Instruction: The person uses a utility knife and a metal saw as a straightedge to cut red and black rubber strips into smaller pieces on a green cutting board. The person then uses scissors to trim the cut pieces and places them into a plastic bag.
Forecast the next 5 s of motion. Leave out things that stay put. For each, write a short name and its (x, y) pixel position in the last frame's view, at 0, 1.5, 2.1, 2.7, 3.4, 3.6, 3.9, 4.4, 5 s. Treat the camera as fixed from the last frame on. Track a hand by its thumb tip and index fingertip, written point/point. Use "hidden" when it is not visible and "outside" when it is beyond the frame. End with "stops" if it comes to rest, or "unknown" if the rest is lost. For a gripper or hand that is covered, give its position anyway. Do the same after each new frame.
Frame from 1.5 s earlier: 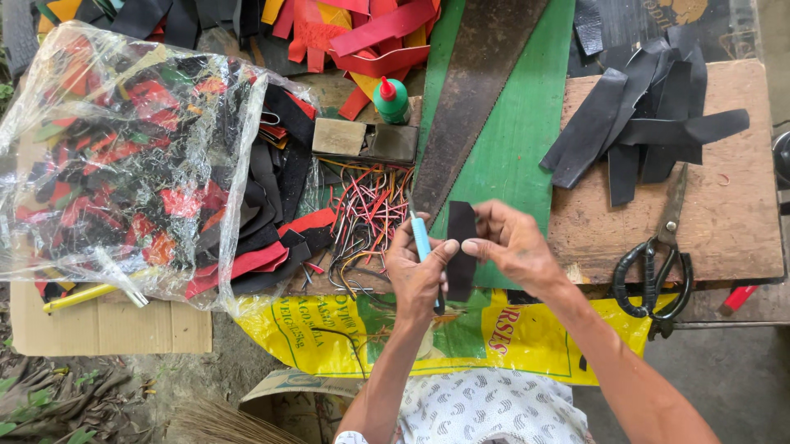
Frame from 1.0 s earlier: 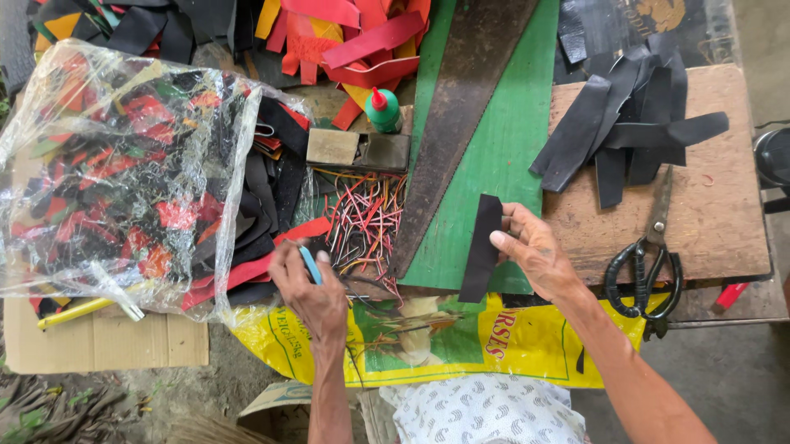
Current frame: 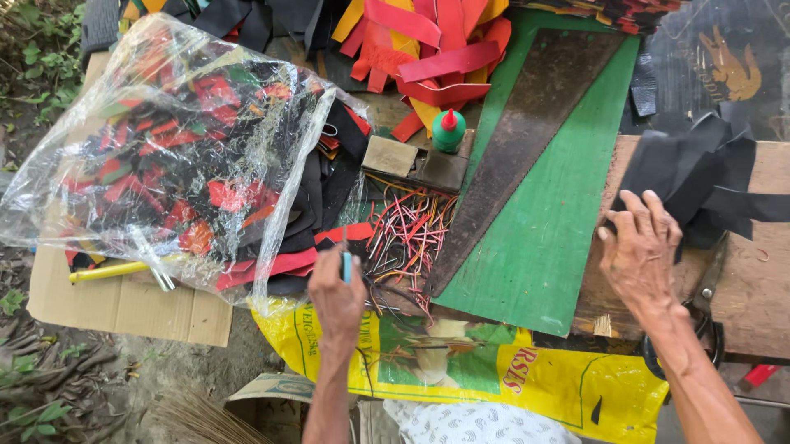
light blue utility knife: (347, 265) (334, 267) (427, 284) (386, 264) (402, 286) (435, 338) stops
black rubber strip: hidden (386, 247) (535, 279) (530, 278) (490, 232) (490, 232) (490, 232) hidden hidden
rusty metal saw blade: (518, 138) (518, 138) (532, 145) (519, 139) (529, 136) (537, 175) (533, 172) stops
left hand: (353, 257)/(344, 244) (351, 256)/(343, 244) (449, 289)/(434, 265) (413, 260)/(414, 260) (428, 282)/(432, 285) (460, 325)/(463, 326) (462, 327)/(465, 329) (461, 328)/(465, 339) (462, 325)/(467, 338)
right hand: (603, 229)/(611, 214) (419, 264)/(414, 258) (557, 245)/(559, 229) (506, 336)/(526, 279) (488, 276)/(513, 229) (512, 249)/(531, 214) (495, 246)/(507, 207) (495, 241)/(503, 201) (497, 240)/(504, 200)

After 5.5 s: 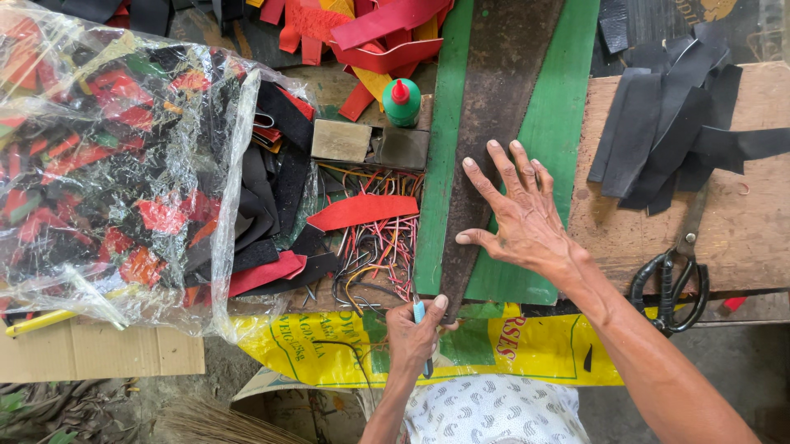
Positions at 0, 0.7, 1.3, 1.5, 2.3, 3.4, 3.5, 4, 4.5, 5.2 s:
light blue utility knife: (420, 314) (378, 244) (401, 209) (353, 198) (377, 193) (393, 184) (375, 177) (365, 175) (396, 192) (378, 176)
green bottle with red nozzle: (401, 101) (401, 101) (401, 101) (401, 101) (451, 123) (445, 128) (445, 127) (445, 132) (452, 124) (415, 83)
left hand: (441, 299)/(449, 313) (379, 236)/(393, 243) (389, 180)/(400, 200) (352, 180)/(369, 192) (382, 200)/(373, 184) (385, 185)/(379, 170) (383, 185)/(378, 169) (370, 180)/(362, 163) (391, 187)/(384, 175) (388, 192)/(384, 184)
right hand: (459, 242)/(467, 164) (458, 237)/(468, 159) (459, 233)/(470, 156) (460, 226)/(471, 148) (473, 143)/(442, 109) (459, 130)/(431, 127) (464, 131)/(433, 125) (462, 155)/(437, 114) (465, 144)/(445, 106) (414, 116)/(408, 57)

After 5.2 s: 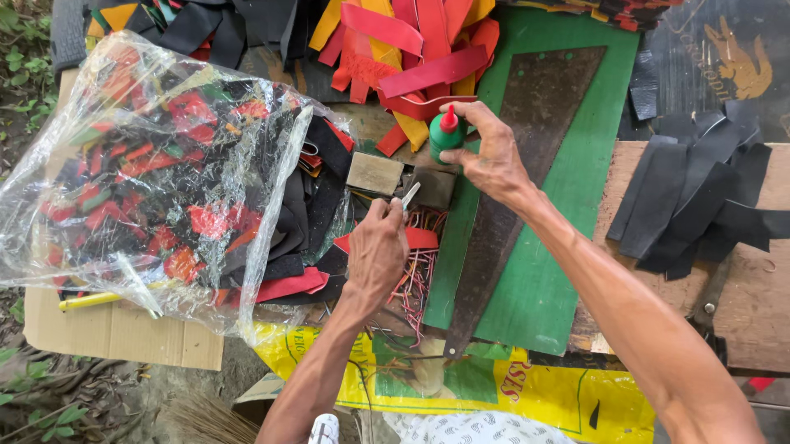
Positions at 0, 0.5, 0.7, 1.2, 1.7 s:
light blue utility knife: (402, 211) (425, 226) (416, 242) (406, 229) (399, 231)
green bottle with red nozzle: (447, 134) (440, 145) (433, 144) stops
left hand: (409, 226)/(406, 219) (420, 229)/(417, 218) (416, 219)/(422, 242) (409, 219)/(416, 244) (401, 202)/(408, 218)
right hand: (442, 162)/(444, 112) (443, 170)/(433, 120) (465, 164)/(466, 111) (468, 286)/(488, 210) (466, 285)/(486, 208)

